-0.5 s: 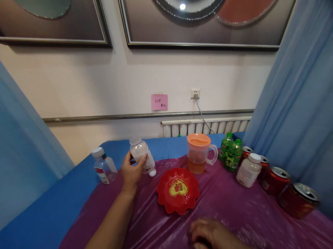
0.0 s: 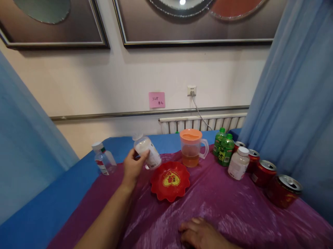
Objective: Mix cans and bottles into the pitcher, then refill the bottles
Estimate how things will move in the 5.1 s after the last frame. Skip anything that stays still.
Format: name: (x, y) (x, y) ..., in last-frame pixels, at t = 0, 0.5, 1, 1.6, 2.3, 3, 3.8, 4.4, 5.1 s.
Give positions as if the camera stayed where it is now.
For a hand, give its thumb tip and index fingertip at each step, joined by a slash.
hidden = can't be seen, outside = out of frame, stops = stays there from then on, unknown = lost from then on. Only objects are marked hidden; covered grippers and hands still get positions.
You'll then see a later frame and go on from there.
squat plastic bottle with white label: (147, 152) (162, 162) (163, 167) (165, 167) (165, 169) stops
clear pitcher with orange lid: (190, 147) (190, 147) (188, 147) (198, 145) (193, 158) (191, 156) (189, 156) (189, 154) (187, 155)
left hand: (149, 150)/(144, 147) (163, 165)/(157, 156) (164, 170)/(160, 158) (167, 173)/(163, 159) (169, 176)/(164, 162) stops
right hand: outside/(179, 248) (207, 157)/(210, 152) (199, 139)/(202, 147) (211, 130)/(217, 138) (195, 136)/(209, 144) (190, 136)/(204, 140) (185, 137)/(203, 140) (183, 136)/(201, 139) (181, 136)/(201, 138)

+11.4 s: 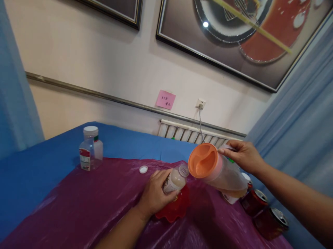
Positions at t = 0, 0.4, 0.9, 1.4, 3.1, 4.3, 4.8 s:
squat plastic bottle with white label: (175, 181) (176, 181) (171, 178) (168, 176) (150, 166) (176, 181) (176, 183)
small white bottle cap: (143, 169) (143, 169) (143, 169) (143, 169) hidden (186, 170) (185, 173)
clear pitcher with orange lid: (216, 169) (213, 171) (201, 160) (199, 161) (202, 156) stops
left hand: (176, 190)/(177, 172) (177, 190)/(177, 172) (173, 182)/(167, 166) (171, 179)/(163, 164) (155, 170)/(143, 157) (177, 189)/(175, 171) (177, 191)/(175, 171)
right hand: (218, 150)/(229, 157) (219, 150)/(229, 157) (218, 150)/(219, 160) (217, 154)/(214, 163) (153, 156)/(154, 155) (187, 174)/(188, 164) (186, 176)/(187, 169)

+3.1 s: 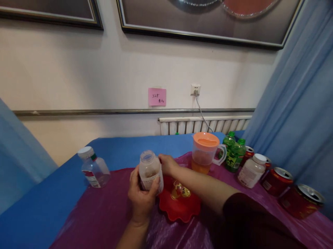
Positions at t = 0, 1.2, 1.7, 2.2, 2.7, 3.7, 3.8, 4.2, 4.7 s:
squat plastic bottle with white label: (151, 173) (181, 182) (181, 183) (180, 182) (181, 184) (181, 183) (181, 184) (180, 184) (182, 191)
left hand: (156, 176)/(141, 165) (184, 190)/(177, 171) (184, 191)/(178, 172) (182, 190)/(175, 171) (184, 192)/(178, 172) (183, 192)/(178, 173) (183, 193)/(179, 173) (184, 194)/(178, 173) (185, 201)/(181, 175)
right hand: (155, 159)/(157, 157) (188, 174)/(188, 163) (188, 176)/(188, 168) (191, 174)/(186, 162) (193, 177)/(183, 164) (191, 175)/(186, 161) (192, 173)/(187, 163) (191, 178)/(187, 166) (195, 179)/(187, 170)

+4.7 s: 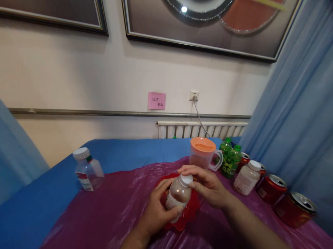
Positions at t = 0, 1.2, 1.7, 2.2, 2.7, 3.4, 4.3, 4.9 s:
squat plastic bottle with white label: (178, 196) (178, 192) (178, 192) (179, 194) (178, 191) (174, 190) (267, 191) (267, 189)
small white bottle cap: (186, 178) (188, 177) (188, 178) (191, 180) (186, 176) (178, 170) (276, 176) (277, 176)
left hand: (181, 208)/(177, 181) (180, 203)/(177, 179) (180, 203)/(177, 179) (182, 205)/(181, 182) (180, 202)/(176, 180) (177, 196)/(171, 176) (173, 181)/(164, 166) (172, 181)/(165, 168)
right hand: (191, 184)/(184, 175) (185, 185)/(183, 171) (186, 187)/(183, 172) (181, 192)/(188, 175) (179, 183)/(185, 165) (177, 183)/(187, 161) (261, 185)/(271, 180) (266, 190)/(286, 183)

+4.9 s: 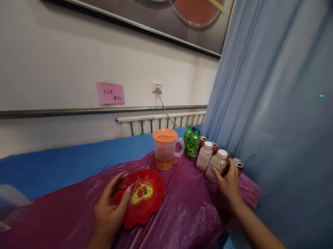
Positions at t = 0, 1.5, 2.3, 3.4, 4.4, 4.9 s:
clear bottle with red label and green neck tag: (11, 206) outside (91, 175) (128, 182) (116, 176) (118, 179)
wide white bottle cap: hidden outside (51, 139) (140, 175) (175, 184) (179, 194)
left hand: (130, 186)/(122, 174) (25, 204)/outside (92, 172)/(89, 165) (120, 194)/(121, 173) (121, 184)/(106, 168) (120, 182)/(113, 174)
right hand: (216, 167)/(228, 157) (171, 192)/(166, 193) (175, 185)/(172, 187) (148, 180)/(137, 170) (175, 185)/(177, 183) (181, 199)/(180, 195)

